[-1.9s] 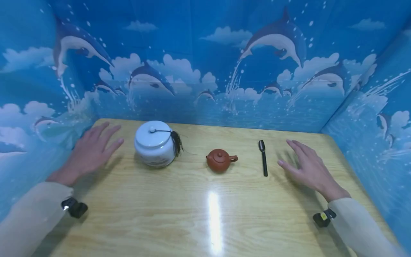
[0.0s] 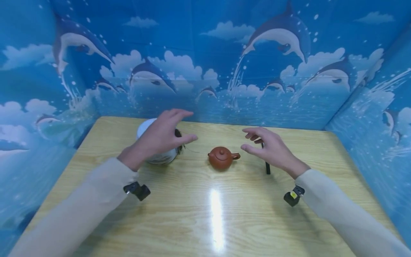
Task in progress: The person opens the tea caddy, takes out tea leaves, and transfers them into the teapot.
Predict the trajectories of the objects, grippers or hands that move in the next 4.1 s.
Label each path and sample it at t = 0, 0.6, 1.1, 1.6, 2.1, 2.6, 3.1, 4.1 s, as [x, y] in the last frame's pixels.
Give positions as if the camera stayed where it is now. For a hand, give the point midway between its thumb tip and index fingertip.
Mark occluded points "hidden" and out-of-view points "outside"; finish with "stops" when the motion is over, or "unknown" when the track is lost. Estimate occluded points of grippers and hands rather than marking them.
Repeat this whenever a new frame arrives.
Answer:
small brown clay teapot lid: [222, 152] [222, 152] [222, 152] [222, 153] [222, 153] [230, 157] [236, 169] [239, 179]
left hand: [194, 126] [210, 144] [214, 156] stops
right hand: [242, 138] [230, 144] [224, 150] [221, 153] [222, 152] [231, 157] [237, 169] [239, 179]

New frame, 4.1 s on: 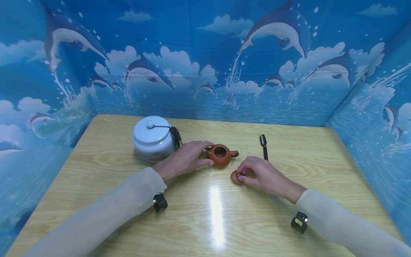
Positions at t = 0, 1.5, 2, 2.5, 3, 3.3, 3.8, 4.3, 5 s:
right hand: [238, 177] [210, 135] [194, 125] [173, 124] [157, 127] [151, 127] [142, 128] stops

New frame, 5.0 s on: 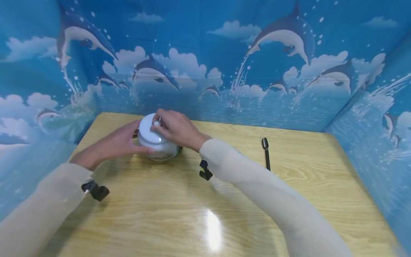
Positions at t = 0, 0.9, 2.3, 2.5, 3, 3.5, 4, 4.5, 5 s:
white ceramic tea caddy lid with tassel: [156, 127] [163, 134] [175, 177] [174, 180] stops
left hand: [154, 133] [155, 134] [154, 134] [154, 134] [154, 134] [153, 134] [153, 134] [153, 134] [159, 120]
right hand: [151, 126] [161, 132] [171, 177] [169, 180] [168, 183] [169, 175] [185, 166] [208, 157] [232, 152]

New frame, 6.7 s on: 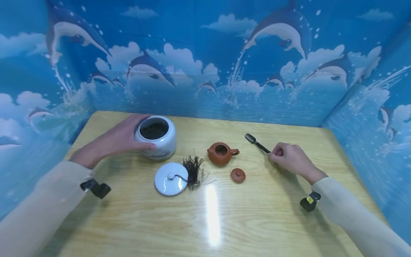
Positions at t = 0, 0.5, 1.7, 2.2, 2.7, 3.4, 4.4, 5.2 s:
black tea scoop: [261, 146] [261, 125] [216, 104] [186, 110] [166, 117] [162, 127] [166, 125] [175, 119]
right hand: [270, 156] [276, 130] [233, 97] [199, 104] [176, 111] [166, 124] [174, 119] [194, 111]

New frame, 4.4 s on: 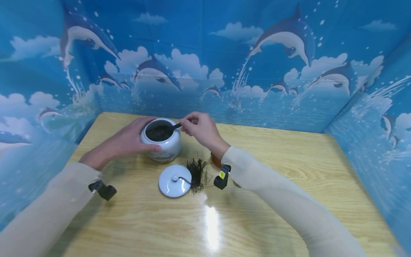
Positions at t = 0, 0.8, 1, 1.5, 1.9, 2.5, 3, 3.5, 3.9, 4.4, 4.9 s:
black tea scoop: [176, 126] [185, 121] [199, 118] [229, 119] [244, 129] [247, 145] [243, 147] [241, 142] [232, 126] [204, 121] [184, 119]
right hand: [180, 121] [199, 114] [212, 112] [244, 115] [259, 126] [260, 140] [252, 142] [249, 135] [246, 118] [218, 113] [195, 111]

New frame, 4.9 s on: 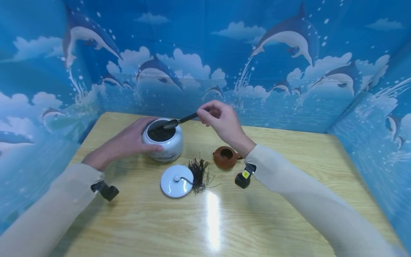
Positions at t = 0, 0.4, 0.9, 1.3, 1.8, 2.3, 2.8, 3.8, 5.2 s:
black tea scoop: [186, 119] [179, 122] [171, 129] [171, 130] [175, 130] [180, 124] [182, 124] [232, 122] [246, 148]
right hand: [197, 111] [184, 117] [172, 126] [172, 128] [175, 126] [186, 118] [195, 116] [246, 118] [256, 142]

